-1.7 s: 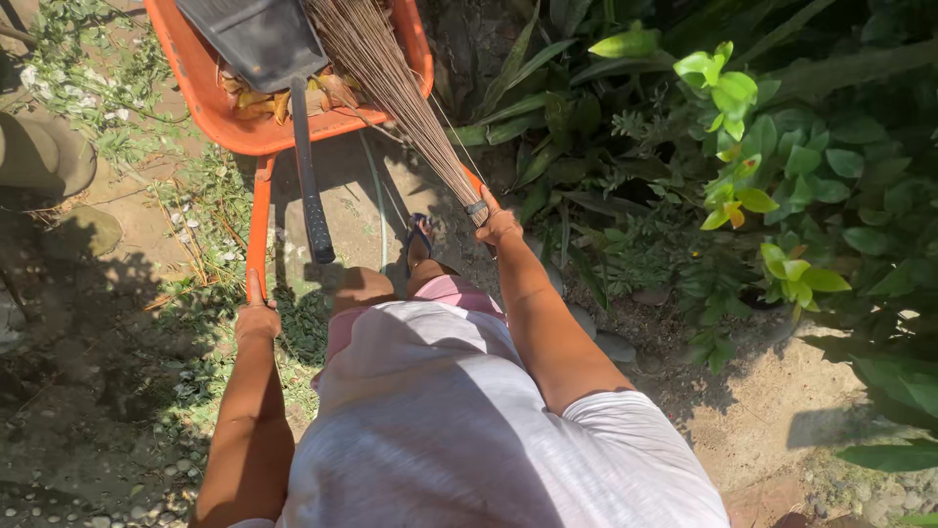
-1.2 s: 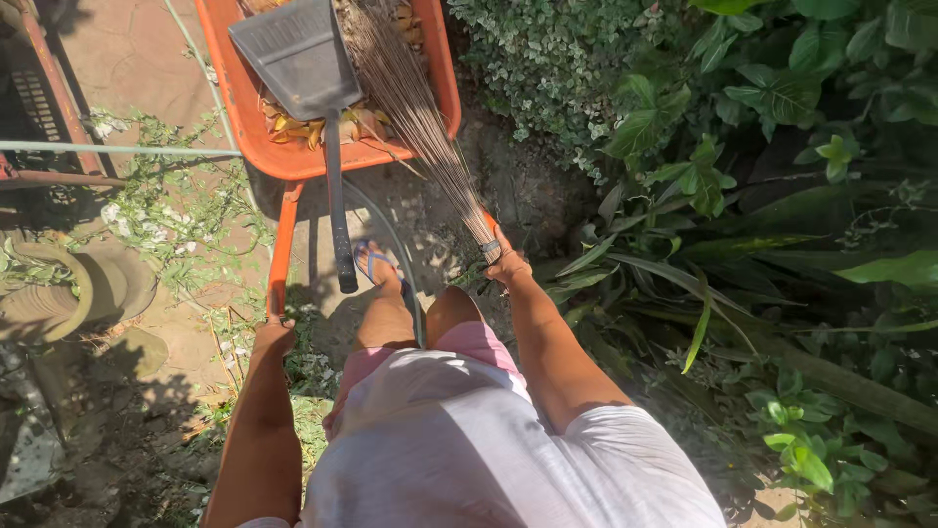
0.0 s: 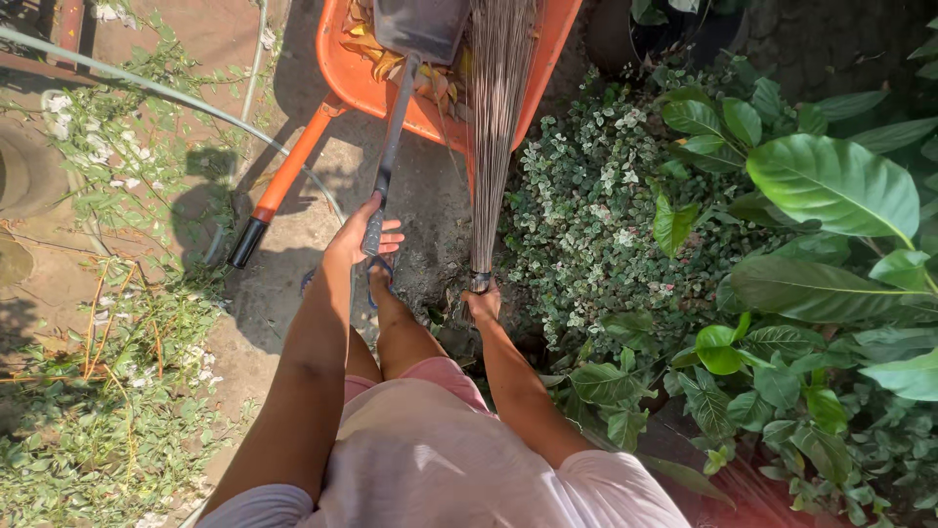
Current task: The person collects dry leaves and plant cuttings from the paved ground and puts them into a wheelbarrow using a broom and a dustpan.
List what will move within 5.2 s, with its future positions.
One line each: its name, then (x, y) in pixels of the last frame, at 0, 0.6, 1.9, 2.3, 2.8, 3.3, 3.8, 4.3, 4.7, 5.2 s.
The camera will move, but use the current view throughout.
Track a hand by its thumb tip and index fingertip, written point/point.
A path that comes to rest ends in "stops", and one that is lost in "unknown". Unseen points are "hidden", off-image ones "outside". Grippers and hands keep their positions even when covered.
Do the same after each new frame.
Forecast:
brown stick broom: (492, 132) outside (250, 228) (205, 185) (171, 170) (309, 225) (296, 180) (311, 223) (306, 294) (254, 309)
black long-handled dustpan: (419, 32) outside (275, 344) (283, 321) (282, 311) (300, 312) (305, 317) (294, 326) (274, 344) (211, 372)
bunch of leafy green cuttings: (88, 425) (88, 425) (88, 425) (88, 425) (88, 425) (142, 459) (141, 482) (163, 434) (149, 440) (103, 469)
left hand: (376, 201)/(375, 205) (372, 237)/(342, 213) (352, 340)/(356, 338) (357, 315)/(355, 317) (334, 305)/(338, 304) (344, 283)/(347, 288) (352, 307)/(355, 303) (344, 312)/(346, 305) (322, 340)/(325, 333) (272, 429)/(272, 401)
right hand: (461, 292)/(474, 276) (450, 172)/(457, 170) (357, 243)/(345, 223) (327, 204)/(298, 157) (250, 163)/(207, 140) (367, 163)/(323, 176) (414, 167)/(365, 130) (384, 223)/(356, 195) (391, 286)/(345, 260) (388, 293)/(320, 282)

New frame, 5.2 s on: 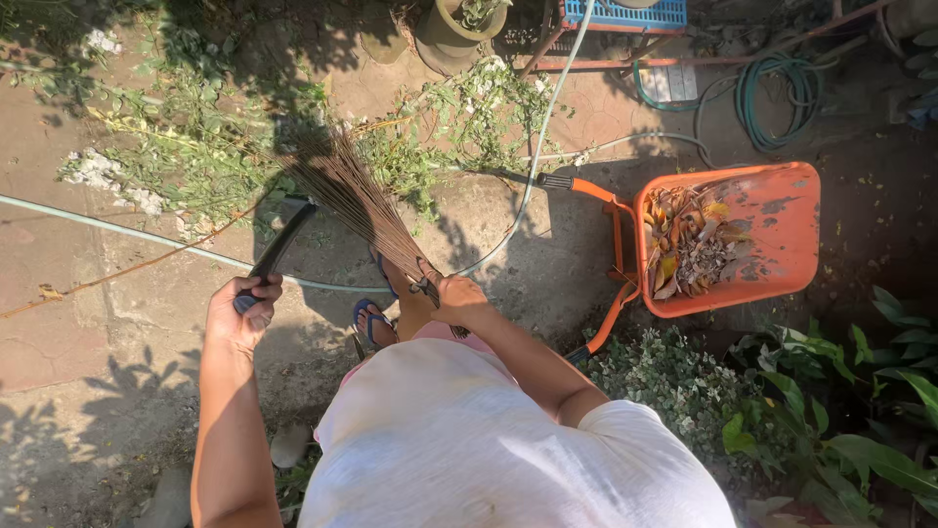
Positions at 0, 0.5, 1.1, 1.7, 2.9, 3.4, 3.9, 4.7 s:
brown stick broom: (374, 217) (396, 182) (524, 151) (710, 200) (659, 248) (694, 272) (626, 291) (619, 289)
black long-handled dustpan: (293, 205) (288, 141) (411, 58) (599, 75) (642, 209) (630, 203) (613, 209) (600, 200)
bunch of leafy green cuttings: (249, 147) (334, 99) (492, 41) (760, 138) (707, 225) (705, 216) (659, 221) (602, 216)
long thorny brown branch: (132, 267) (112, 232) (286, 76) (584, 39) hidden hidden hidden hidden
left hand: (251, 280)/(274, 268) (218, 194)/(249, 187) (326, 68)/(351, 75) (528, 51)/(535, 66) (602, 177)/(598, 176) (602, 134)/(595, 148) (557, 158)/(579, 130) (529, 153)/(533, 138)
right hand: (436, 315)/(423, 257) (428, 287)/(416, 229) (475, 250)/(485, 198) (533, 274)/(566, 238) (513, 281)/(553, 285) (548, 334)/(574, 331) (483, 310)/(521, 326) (510, 298)/(532, 312)

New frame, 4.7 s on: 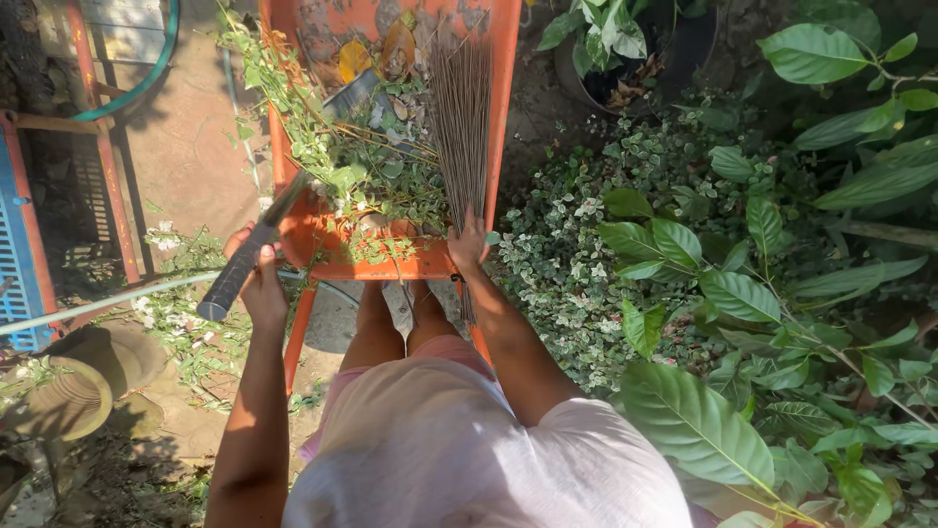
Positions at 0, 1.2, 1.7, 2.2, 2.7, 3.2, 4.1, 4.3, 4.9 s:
black long-handled dustpan: (340, 125) (321, 178) (341, 181) (294, 218) (275, 237) (281, 215) (139, 258) (128, 214) (237, 201)
bunch of leafy green cuttings: (359, 161) (373, 158) (371, 180) (367, 175) (378, 183) (364, 158) (357, 176) stops
long thorny brown branch: hidden (395, 6) (443, 60) (541, 27) (548, 5) outside outside outside (701, 25)
left hand: (266, 245)/(248, 229) (349, 273)/(327, 253) (325, 253)/(311, 236) (284, 220)/(270, 202) (363, 158)/(320, 120) (258, 131)/(207, 108) (135, 207)/(85, 202) (134, 223)/(104, 216) (245, 234)/(221, 240)
right hand: (450, 225)/(474, 199) (381, 70)/(369, 71) (433, 120)/(421, 116) (506, 65)/(494, 51) (493, 57)/(479, 43) (509, 42)/(496, 30) (504, 71)/(490, 65) (511, 88)/(498, 82) (544, 136)/(533, 134)

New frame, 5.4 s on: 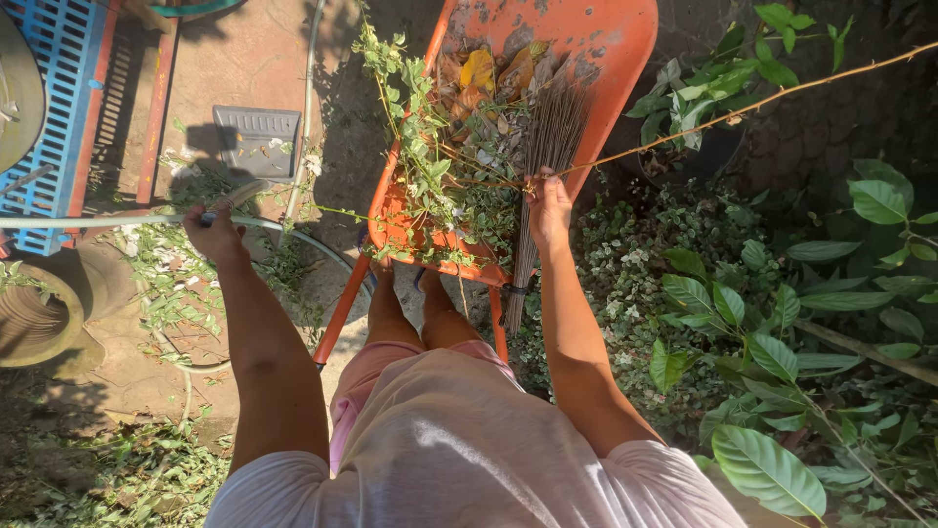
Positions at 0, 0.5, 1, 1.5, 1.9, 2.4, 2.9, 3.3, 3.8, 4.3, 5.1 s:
bunch of leafy green cuttings: (440, 173) (440, 173) (425, 186) (427, 171) (421, 160) (437, 177) (408, 186) (419, 182) (464, 198) stops
long thorny brown branch: (718, 122) (728, 164) (717, 193) (707, 177) (697, 171) (682, 150) (707, 188) (649, 163) (521, 85) (502, 4) outside
left hand: (224, 202)/(202, 205) (339, 138)/(325, 131) (372, 141)/(319, 131) (368, 173)/(354, 140) (388, 199)/(384, 169) (366, 127)/(376, 95) (328, 128)/(322, 129) (377, 211)/(383, 206) (463, 108)/(463, 90) (471, 77)/(468, 75) (371, 69)/(370, 91)
right hand: (553, 178)/(542, 171) (551, 207)/(542, 200) (529, 237)/(517, 231) (520, 228)/(508, 224) (521, 224)/(509, 219) (514, 218)/(504, 213) (523, 238)/(511, 233) (504, 221)/(492, 217) (446, 176)/(434, 173) (417, 162)/(407, 159) (371, 186)/(362, 183)

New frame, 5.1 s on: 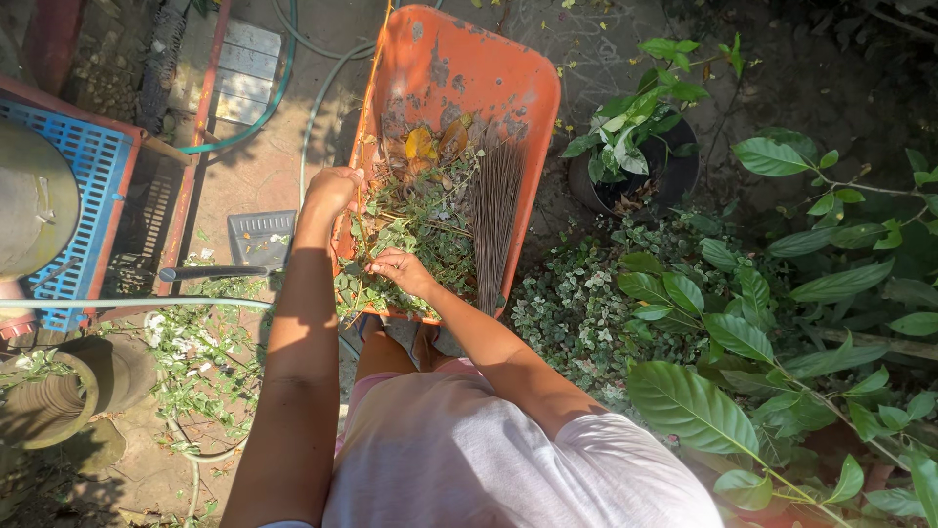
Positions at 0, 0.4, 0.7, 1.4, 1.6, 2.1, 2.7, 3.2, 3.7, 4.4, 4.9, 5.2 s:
bunch of leafy green cuttings: (410, 227) (410, 227) (410, 227) (410, 227) (410, 227) (410, 227) (407, 255) (409, 252) (411, 260) (429, 245) stops
long thorny brown branch: (372, 88) (363, 178) (348, 250) (366, 257) (362, 259) (386, 222) (421, 220) (412, 238) (410, 242) (418, 205) (418, 205) hidden
left hand: (361, 171)/(363, 188) (356, 206)/(352, 216) (370, 231)/(358, 234) (387, 249)/(375, 257) (380, 249)/(363, 261) (350, 261)/(345, 270) (416, 359)/(388, 334) (420, 374)/(397, 346) (416, 365)/(395, 336) (350, 395)/(356, 389) (305, 375)/(302, 379) (305, 334)/(286, 337)
right hand: (374, 269)/(366, 268) (372, 270)/(364, 267) (374, 276)/(367, 268) (376, 281)/(385, 233) (373, 277)/(377, 239) (415, 202)/(417, 210) (430, 166)/(431, 179) (416, 187)/(426, 190) (411, 194)/(418, 182) (411, 288)/(393, 278) (399, 331)/(398, 293) (414, 320)/(401, 304)

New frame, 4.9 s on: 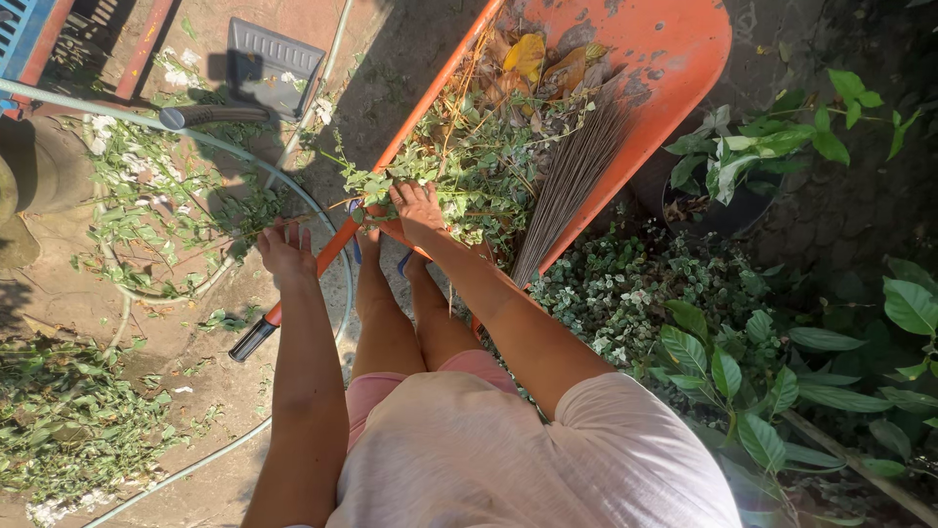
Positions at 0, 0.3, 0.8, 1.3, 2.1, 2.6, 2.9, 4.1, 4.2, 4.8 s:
bunch of leafy green cuttings: (469, 164) (458, 160) (439, 164) (418, 159) (433, 149) (434, 157) (430, 151) (442, 165) (442, 165) (418, 178)
left hand: (264, 231)/(258, 231) (281, 193)/(256, 186) (349, 173)/(343, 155) (416, 219)/(421, 199) (450, 247)/(465, 234) (454, 233)/(477, 221) (454, 235)/(457, 217) (412, 218)/(412, 209) (415, 220)/(415, 213) (393, 191)/(393, 194)
right hand: (381, 225)/(392, 184) (399, 218)/(390, 196) (390, 242)/(386, 208) (459, 195)/(460, 186) (422, 165)/(426, 160) (517, 151)/(512, 157) (547, 165)/(543, 172) (573, 153)/(562, 154) (571, 156)/(563, 152) (485, 247)/(486, 237)

